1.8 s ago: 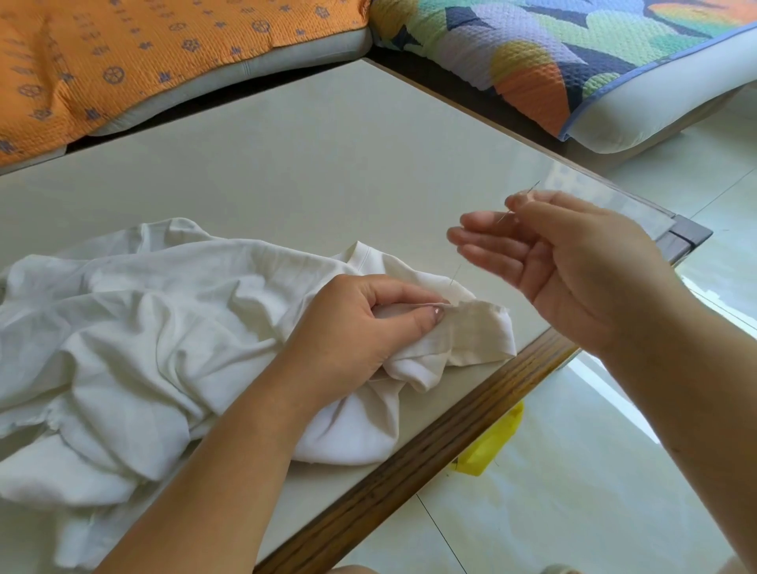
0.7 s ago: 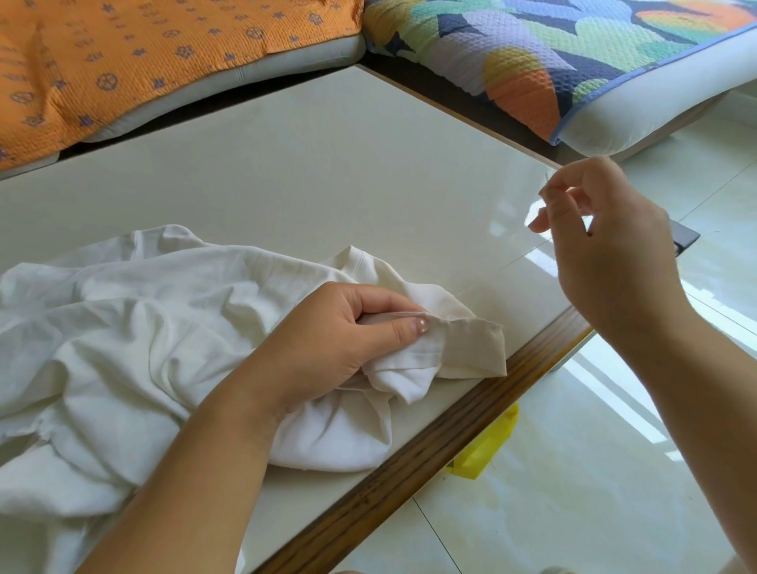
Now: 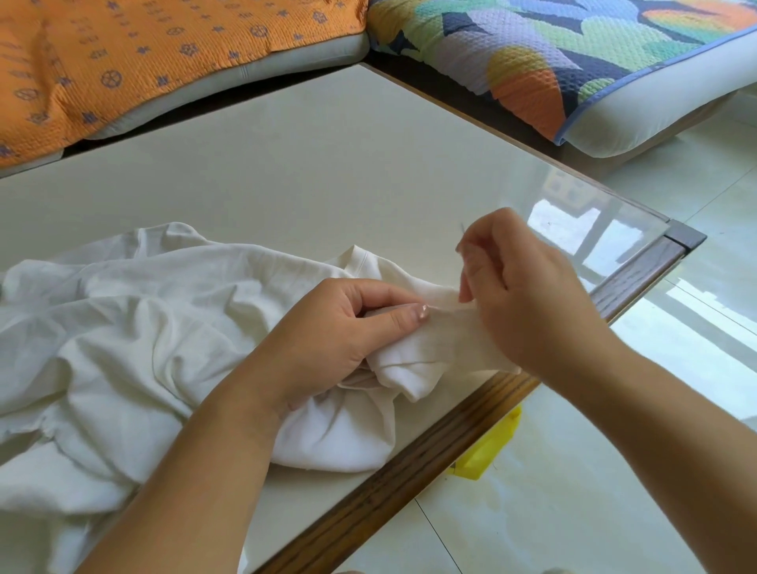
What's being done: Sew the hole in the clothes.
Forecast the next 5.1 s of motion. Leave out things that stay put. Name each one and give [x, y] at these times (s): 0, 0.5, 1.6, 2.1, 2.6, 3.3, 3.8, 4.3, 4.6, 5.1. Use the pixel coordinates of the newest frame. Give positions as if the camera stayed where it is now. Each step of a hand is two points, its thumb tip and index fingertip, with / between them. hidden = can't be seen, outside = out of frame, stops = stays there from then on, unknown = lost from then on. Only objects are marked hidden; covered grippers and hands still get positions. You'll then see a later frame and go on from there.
sewing needle with thread: [461, 237] [511, 199] [439, 246] [443, 270] [438, 310] [426, 307] [428, 307] [510, 201] [549, 182] [559, 176]
left hand: [420, 309]/[437, 316] [431, 325]/[440, 315] [427, 315]/[440, 318] [420, 310]/[427, 312] [410, 317]/[420, 313] [419, 318]/[425, 315] [428, 319]/[429, 319] [427, 321]/[434, 316] [429, 328]/[435, 329] [437, 368]/[437, 359]
right hand: [472, 240]/[464, 247] [507, 207]/[492, 214] [447, 256]/[442, 260] [455, 275]/[441, 283] [456, 304]/[438, 314] [436, 308]/[427, 317] [444, 308]/[418, 305] [512, 198]/[505, 199] [548, 185]/[542, 179] [575, 176]/[564, 175]

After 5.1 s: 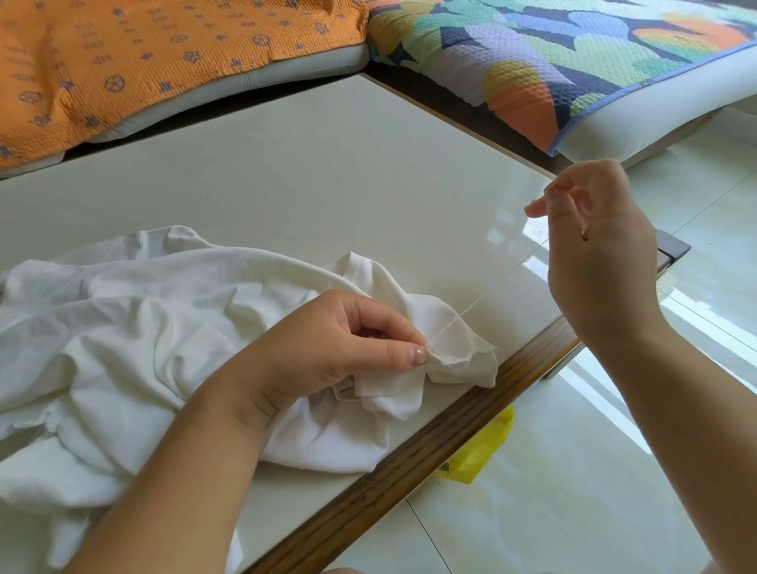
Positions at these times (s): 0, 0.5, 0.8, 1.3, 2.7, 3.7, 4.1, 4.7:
sewing needle with thread: [548, 187] [553, 189] [511, 221] [445, 271] [423, 314] [435, 287] [498, 216] [536, 194]
left hand: [430, 368]/[430, 359] [420, 366]/[421, 364] [414, 326]/[421, 327] [408, 323]/[413, 325] [409, 318]/[414, 318] [414, 328]/[434, 316] [431, 327]/[438, 319] [424, 344]/[433, 341]
right hand: [563, 188]/[553, 186] [563, 188]/[554, 186] [433, 273]/[429, 277] [453, 278]/[451, 286] [431, 314]/[431, 331] [427, 296]/[425, 304] [484, 227]/[478, 228] [551, 191]/[544, 191]

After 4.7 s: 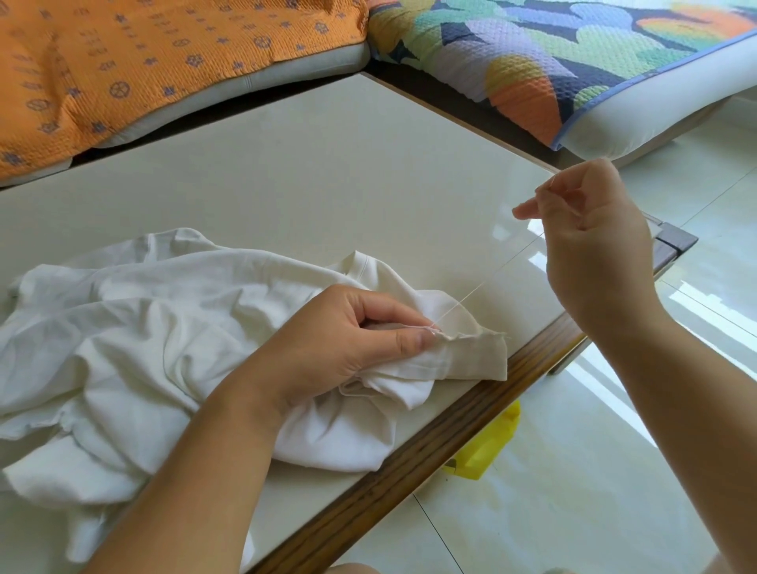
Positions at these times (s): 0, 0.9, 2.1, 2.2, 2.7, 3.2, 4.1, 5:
sewing needle with thread: [539, 188] [433, 249] [454, 285] [449, 290] [443, 306] [438, 306] [438, 305] [423, 302]
left hand: [429, 340]/[438, 337] [421, 304]/[430, 307] [423, 321]/[424, 316] [421, 316]/[427, 311] [420, 310]/[427, 312] [420, 311]/[425, 314] [418, 310]/[425, 313] [429, 315]/[426, 321]
right hand: [554, 186]/[547, 185] [434, 262]/[436, 268] [461, 283]/[435, 294] [461, 287]/[434, 300] [464, 301]/[442, 320] [462, 302]/[444, 319] [458, 300]/[438, 313] [433, 301]/[411, 306]

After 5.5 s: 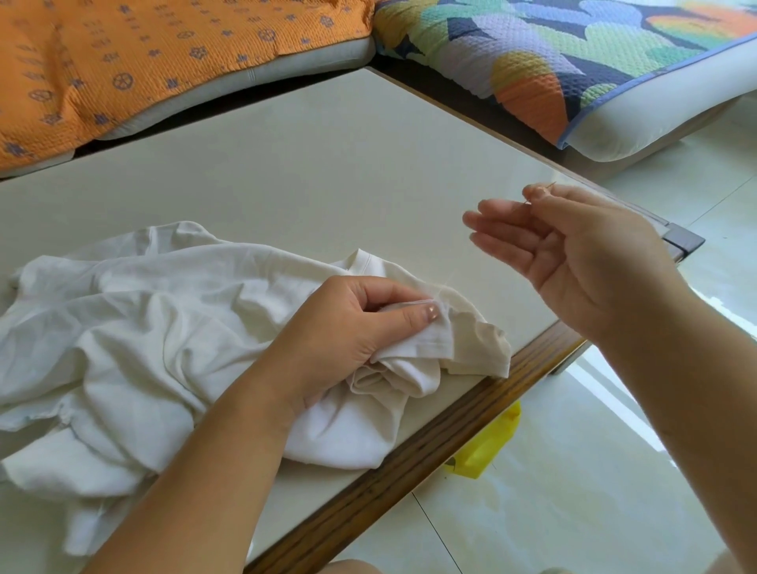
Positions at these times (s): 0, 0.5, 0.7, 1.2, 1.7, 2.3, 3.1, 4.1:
sewing needle with thread: [543, 189] [567, 183] [543, 192] [460, 261] [477, 245] [426, 306] [428, 303] [518, 196]
left hand: [431, 313]/[440, 313] [428, 322]/[435, 326] [428, 319]/[435, 322] [410, 310]/[418, 314] [410, 301]/[416, 309] [407, 299]/[414, 299] [421, 315]/[422, 313] [436, 321]/[444, 313]
right hand: [531, 198]/[518, 187] [582, 180]/[567, 180] [551, 188]/[538, 190] [471, 251]/[461, 263] [485, 231]/[477, 242] [437, 309]/[430, 323] [435, 296]/[433, 314] [509, 199]/[495, 205]

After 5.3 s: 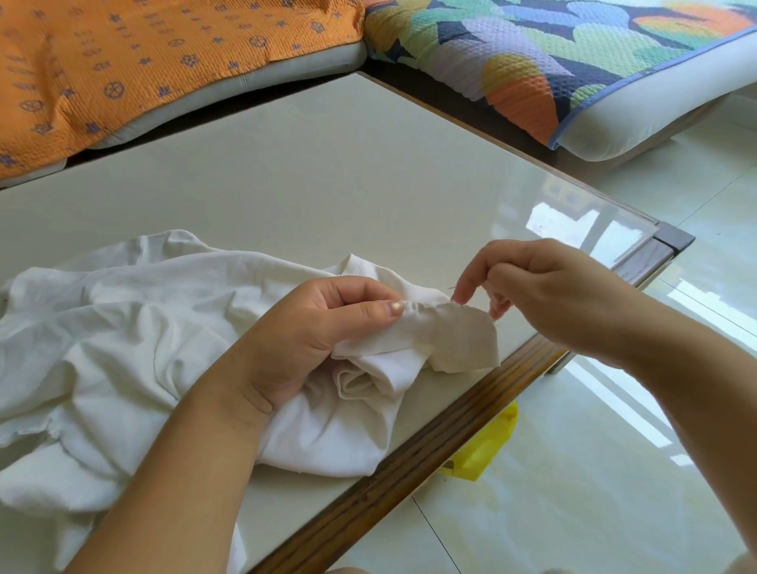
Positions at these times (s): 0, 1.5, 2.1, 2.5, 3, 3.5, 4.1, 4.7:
sewing needle with thread: [459, 288] [461, 258] [431, 308] [425, 311] [425, 308] [425, 294] [580, 163] [611, 144]
left hand: [399, 310]/[411, 317] [408, 316]/[421, 312] [408, 310]/[418, 309] [409, 312]/[417, 311] [416, 315]/[420, 314] [424, 313]/[425, 314] [421, 319]/[427, 321] [418, 327]/[423, 329]
right hand: [481, 268]/[451, 305] [469, 281]/[450, 262] [450, 312]/[425, 320] [445, 315]/[426, 323] [429, 314]/[422, 317] [433, 280]/[434, 288] [573, 175]/[564, 171] [594, 156]/[604, 153]

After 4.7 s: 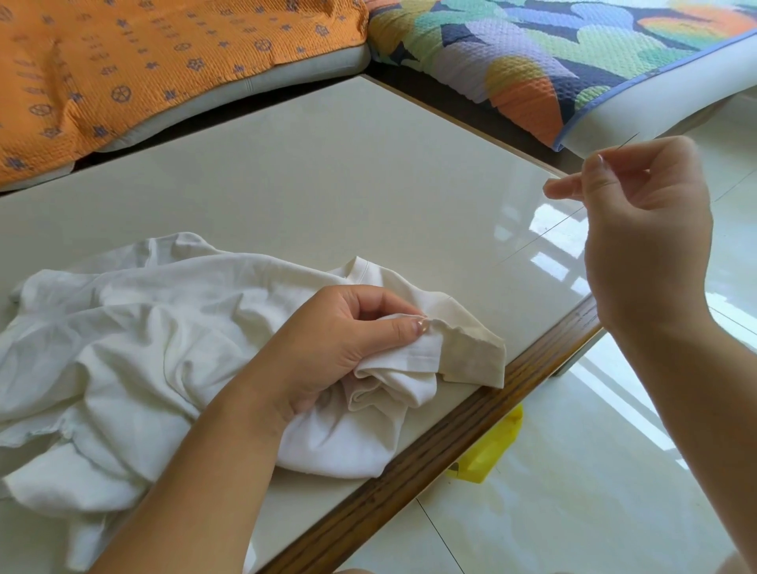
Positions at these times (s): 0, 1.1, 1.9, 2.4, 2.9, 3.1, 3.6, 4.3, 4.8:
sewing needle with thread: [617, 147] [464, 231] [429, 300] [430, 315] [430, 313] [433, 301] [443, 271] [508, 197] [536, 190]
left hand: [425, 329]/[430, 330] [415, 309]/[419, 319] [421, 317]/[424, 319] [417, 315]/[422, 315] [421, 325]/[425, 323] [419, 320]/[426, 314] [429, 323]/[434, 313] [432, 338]/[443, 331] [434, 345]/[441, 341]
right hand: [600, 159]/[611, 156] [464, 248]/[459, 251] [449, 299]/[435, 310] [451, 319]/[439, 331] [439, 306]/[434, 326] [437, 302]/[438, 314] [446, 266]/[445, 279] [518, 193]/[512, 197] [550, 186]/[540, 185]

